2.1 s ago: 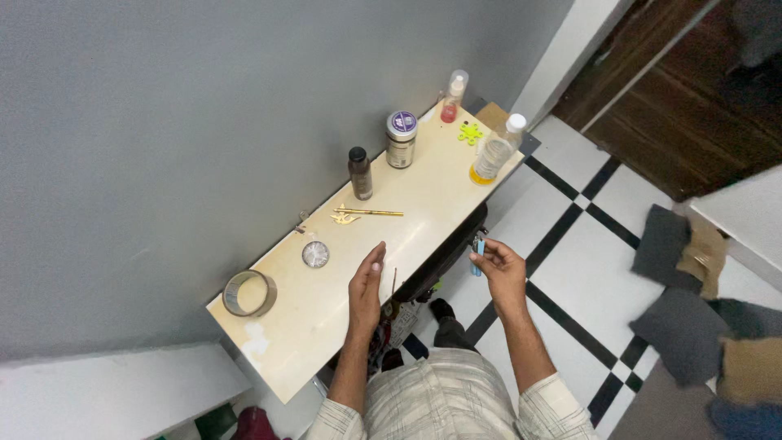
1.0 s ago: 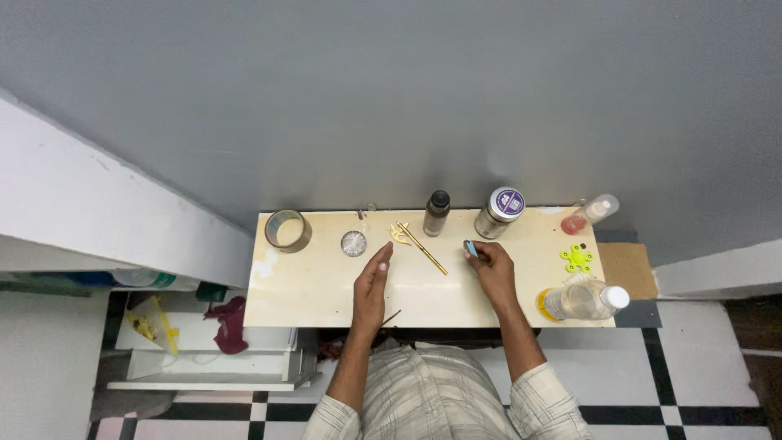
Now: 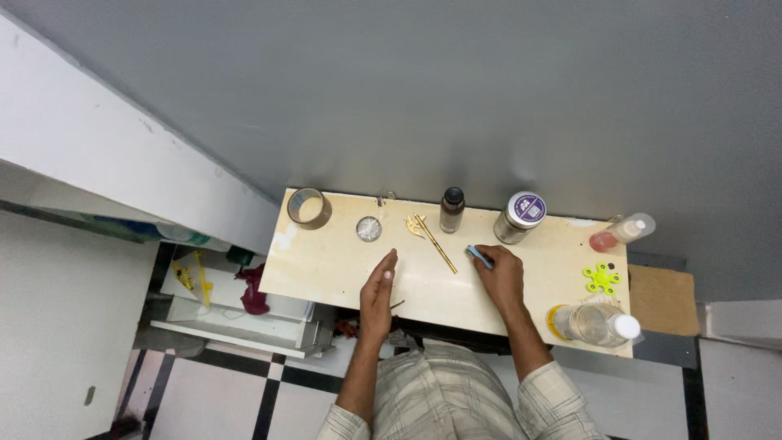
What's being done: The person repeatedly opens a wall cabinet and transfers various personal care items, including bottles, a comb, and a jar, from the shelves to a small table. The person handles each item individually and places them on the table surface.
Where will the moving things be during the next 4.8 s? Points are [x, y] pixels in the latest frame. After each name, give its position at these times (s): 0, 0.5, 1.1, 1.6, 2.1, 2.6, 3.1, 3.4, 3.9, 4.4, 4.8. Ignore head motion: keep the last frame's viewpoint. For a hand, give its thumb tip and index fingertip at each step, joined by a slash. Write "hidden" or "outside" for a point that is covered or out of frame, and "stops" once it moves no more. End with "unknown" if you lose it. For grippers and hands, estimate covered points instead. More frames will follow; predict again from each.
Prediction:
light blue nail clipper: [480, 257] [489, 254] [501, 234] stops
left hand: [389, 272]/[392, 253] [382, 276]/[385, 258] [315, 296]/[319, 271] [191, 362]/[208, 324] [129, 434]/[142, 387] outside/[94, 430] outside/[37, 435] outside/[21, 438] outside outside outside
right hand: [475, 258]/[477, 247] [488, 254]/[491, 245] [412, 261]/[418, 249] [341, 278]/[339, 264] [236, 337]/[247, 303] [185, 340]/[189, 313] [121, 316]/[122, 294] [87, 326]/[80, 303] [53, 332]/[53, 302] outside/[12, 305] [8, 336]/[37, 288]

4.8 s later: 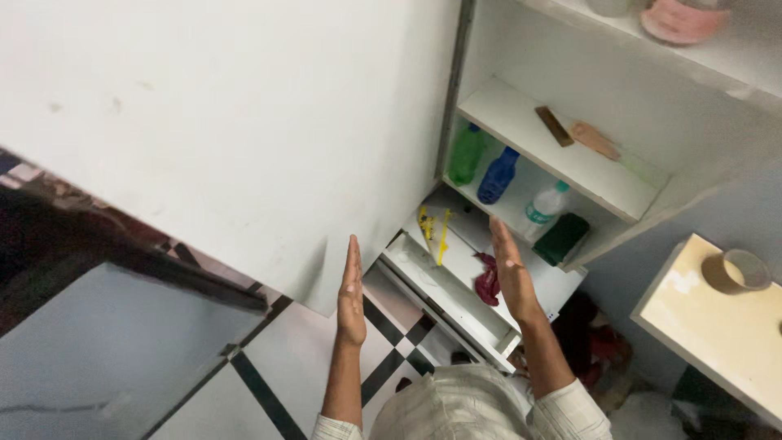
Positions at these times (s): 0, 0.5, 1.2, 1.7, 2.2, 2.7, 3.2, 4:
brown wooden comb: [553, 126] [553, 126] [553, 126] [553, 126] [543, 136] [540, 142] [540, 159] [605, 273]
left hand: [356, 281]/[352, 239] [390, 244]/[396, 209] [441, 193]/[446, 168] [445, 163]/[453, 145] [442, 148]/[455, 129] [451, 151]/[469, 135] [463, 165]/[484, 152] [501, 211]/[528, 206]
right hand: [512, 261]/[497, 221] [557, 240]/[545, 208] [593, 190]/[573, 171] [556, 175]/[571, 152] [548, 159]/[560, 148] [558, 158]/[559, 156] [556, 177]/[559, 176] [607, 306]/[601, 301]

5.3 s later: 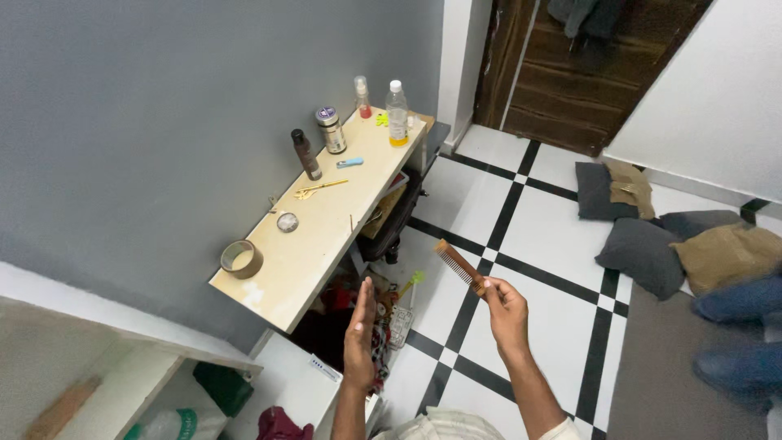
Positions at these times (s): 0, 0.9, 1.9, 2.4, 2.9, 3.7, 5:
brown wooden comb: [461, 265] [465, 187] [413, 139] [388, 133] [372, 133] [362, 133] [362, 133]
left hand: [358, 318]/[364, 281] [370, 191]/[381, 177] [331, 163]/[334, 153] [346, 140]/[341, 133] [343, 150]/[333, 148] [344, 156]/[333, 153] [296, 307]/[271, 296]
right hand: [487, 283]/[477, 281] [489, 197]/[482, 202] [432, 145]/[425, 149] [404, 131]/[399, 136] [386, 129]/[384, 135] [386, 137]/[380, 133] [323, 198]/[314, 203]

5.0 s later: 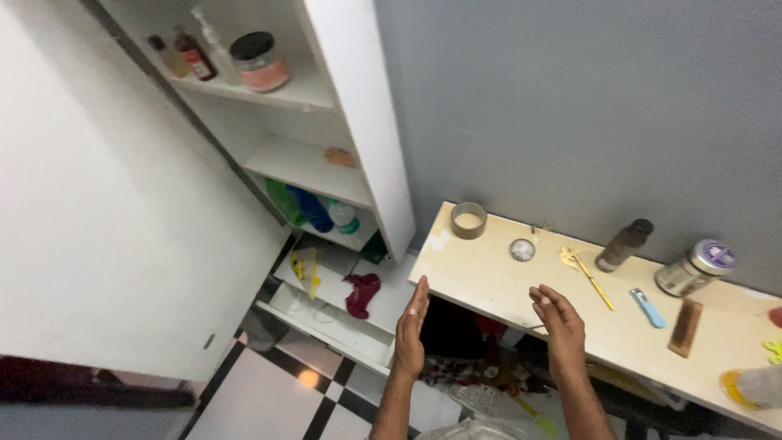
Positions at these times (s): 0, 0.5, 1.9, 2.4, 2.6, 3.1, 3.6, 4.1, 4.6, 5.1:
peach folding fan with green handle: [342, 158] [342, 158] [342, 158] [342, 158] [342, 158] [342, 158] [326, 173] [334, 184] [353, 218] [377, 236]
left hand: [410, 305]/[421, 279] [281, 336]/[294, 307] [204, 285]/[224, 272] [230, 243]/[240, 233] [235, 223]/[245, 216] [233, 192]/[251, 185] [240, 178]/[260, 174] [264, 187]/[286, 182] [291, 201]/[315, 200] [308, 211]/[333, 210]
right hand: [546, 299]/[541, 289] [439, 294]/[439, 283] [332, 211]/[333, 203] [344, 182]/[347, 171] [352, 176]/[357, 164] [368, 182]/[376, 167] [346, 184]/[345, 179] [345, 208]/[350, 203] [357, 250]/[367, 246] [376, 271]/[383, 269]

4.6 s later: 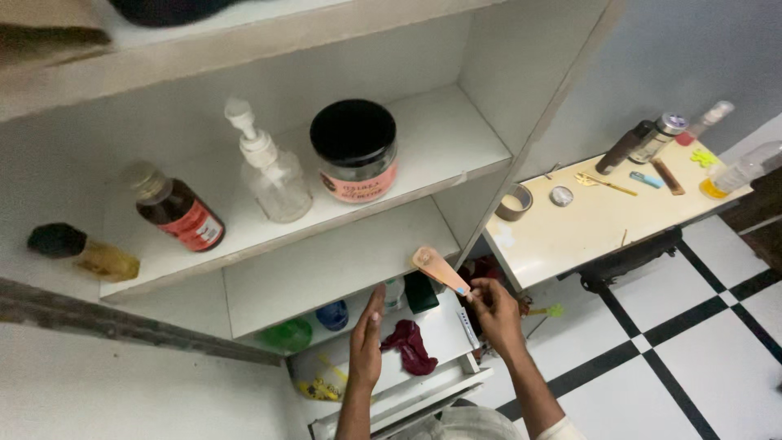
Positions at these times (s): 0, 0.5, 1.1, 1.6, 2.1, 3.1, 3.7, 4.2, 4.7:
peach folding fan with green handle: [444, 271] [487, 267] [513, 270] [565, 279] [632, 280] [710, 240] [708, 211] [670, 193] [643, 183]
left hand: [375, 311]/[379, 287] [415, 302]/[421, 280] [456, 307]/[452, 284] [509, 315]/[502, 290] [573, 299]/[563, 278] [648, 224]/[642, 213] [651, 207]/[642, 196] [650, 193]/[636, 183] [642, 199]/[622, 190]
right hand: [471, 297]/[475, 285] [508, 298]/[509, 291] [539, 293]/[538, 288] [591, 299]/[589, 293] [659, 306]/[657, 299] [726, 269]/[724, 265] [728, 239]/[728, 229] [698, 213]/[697, 201] [675, 198]/[670, 186]

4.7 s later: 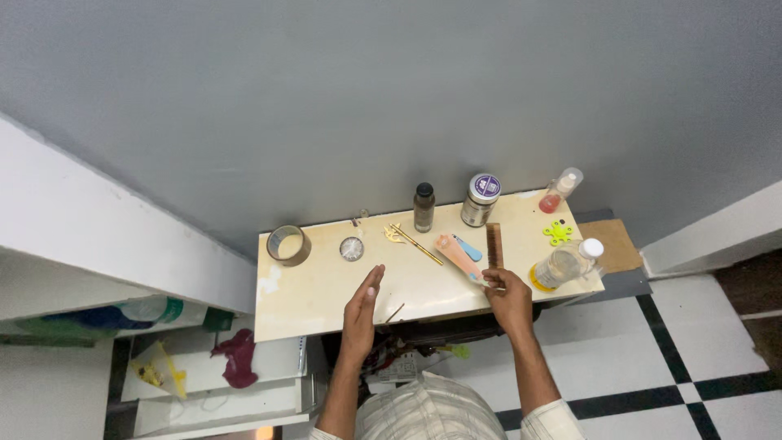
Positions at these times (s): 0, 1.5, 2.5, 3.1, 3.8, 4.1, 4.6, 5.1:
peach folding fan with green handle: [462, 260] [440, 249] [440, 249] [440, 249] hidden hidden hidden hidden
clear water bottle with teal cap: [155, 310] [155, 310] [155, 310] [155, 310] [155, 310] [155, 310] [155, 310] [143, 296]
left hand: [371, 289]/[377, 269] [264, 346]/[267, 315] outside/[130, 419] outside outside/[3, 422] outside/[3, 394] outside outside
right hand: [486, 289]/[487, 272] [400, 272]/[397, 262] [254, 344]/[253, 335] [172, 354]/[173, 335] [147, 315]/[158, 290] [154, 304]/[169, 273] [139, 305]/[151, 268] [136, 307]/[147, 272]

